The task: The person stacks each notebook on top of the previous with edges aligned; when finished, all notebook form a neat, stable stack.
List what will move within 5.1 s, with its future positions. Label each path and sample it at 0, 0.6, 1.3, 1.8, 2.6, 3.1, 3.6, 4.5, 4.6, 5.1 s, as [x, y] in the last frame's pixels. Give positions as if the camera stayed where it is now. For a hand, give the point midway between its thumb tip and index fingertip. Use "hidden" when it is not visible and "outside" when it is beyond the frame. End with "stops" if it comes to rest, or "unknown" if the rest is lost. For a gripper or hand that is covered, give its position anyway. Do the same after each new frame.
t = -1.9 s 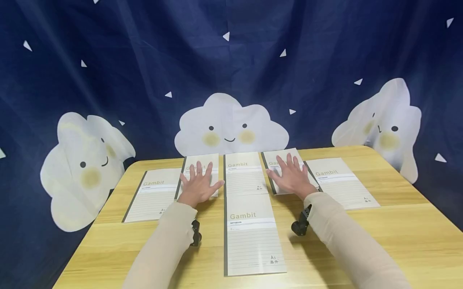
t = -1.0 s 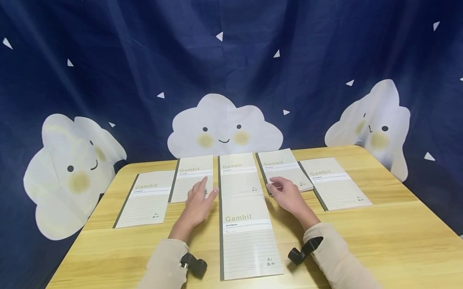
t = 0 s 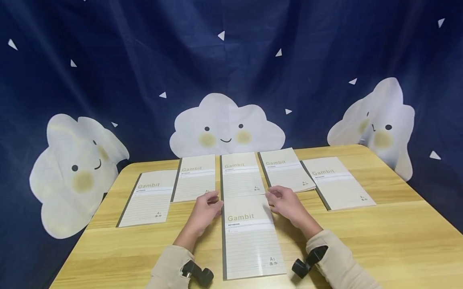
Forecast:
white Gambit notebook: [250, 233] [253, 233] [252, 230] [250, 226] [247, 215] [247, 211] [247, 205] [248, 194] [248, 194] [247, 188]

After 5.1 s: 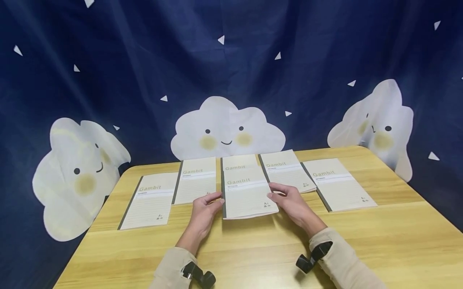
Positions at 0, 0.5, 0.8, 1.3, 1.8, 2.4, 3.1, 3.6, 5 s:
white Gambit notebook: [248, 189] [246, 183] [244, 177] stops
left hand: [222, 198] [222, 193] [224, 188] [227, 184] [227, 187] [225, 192] [227, 189] [220, 182] [136, 200]
right hand: [267, 191] [264, 184] [261, 177] [258, 177] [255, 178] [255, 179] [255, 181] [244, 176] [174, 208]

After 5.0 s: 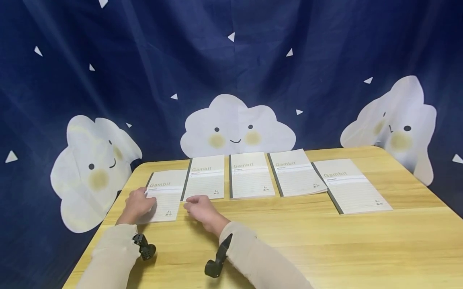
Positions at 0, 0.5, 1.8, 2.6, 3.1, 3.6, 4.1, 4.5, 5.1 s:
white Gambit notebook: [162, 194] [162, 195] [160, 195] [161, 194] [162, 189] [171, 184] [188, 180] [208, 177] [244, 174]
left hand: [146, 196] [145, 201] [141, 205] [138, 201] [140, 198] [147, 191] [164, 185] [186, 184] [220, 183]
right hand: [182, 205] [172, 202] [172, 205] [179, 203] [180, 199] [191, 192] [209, 188] [231, 185] [264, 182]

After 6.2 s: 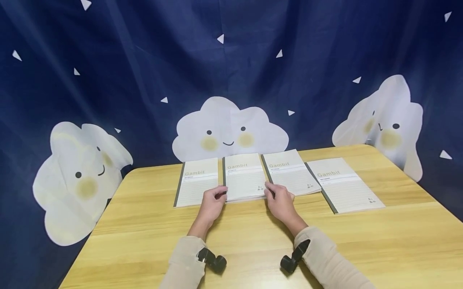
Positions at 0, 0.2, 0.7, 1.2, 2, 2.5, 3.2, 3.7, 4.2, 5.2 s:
left hand: [226, 192] [226, 193] [227, 193] [226, 192] [232, 183] [271, 191] [321, 203] [333, 202] [335, 204] [337, 203]
right hand: [264, 187] [262, 190] [262, 190] [261, 191] [275, 182] [311, 183] [362, 181] [378, 187] [378, 198] [378, 197]

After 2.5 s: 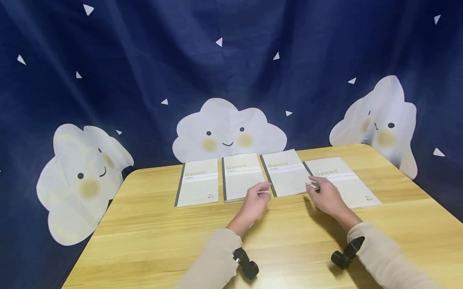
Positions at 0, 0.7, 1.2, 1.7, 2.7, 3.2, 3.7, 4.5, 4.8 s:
white Gambit notebook: [342, 182] [342, 182] [339, 183] [341, 183] [340, 182] [339, 181] [341, 180] [302, 173] [286, 172]
left hand: [270, 190] [319, 200] [330, 200] [333, 202] [334, 201] [333, 199] [331, 198] [284, 192] [267, 192]
right hand: [309, 182] [359, 179] [374, 185] [374, 195] [374, 195] [373, 190] [371, 189] [327, 182] [310, 180]

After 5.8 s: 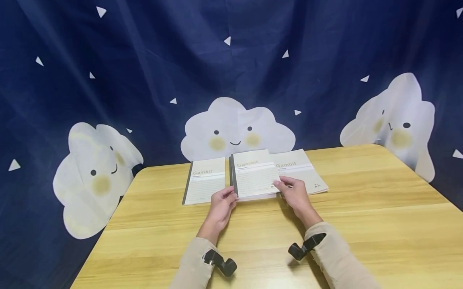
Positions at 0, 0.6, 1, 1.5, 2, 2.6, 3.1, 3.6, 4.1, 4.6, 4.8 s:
left hand: [235, 192] [230, 192] [228, 192] [229, 195] [230, 194] [229, 194] [230, 194] [231, 194] [235, 188] [269, 182] [280, 181]
right hand: [276, 180] [273, 182] [272, 185] [272, 186] [271, 188] [271, 189] [271, 189] [272, 189] [286, 181] [313, 174] [321, 174]

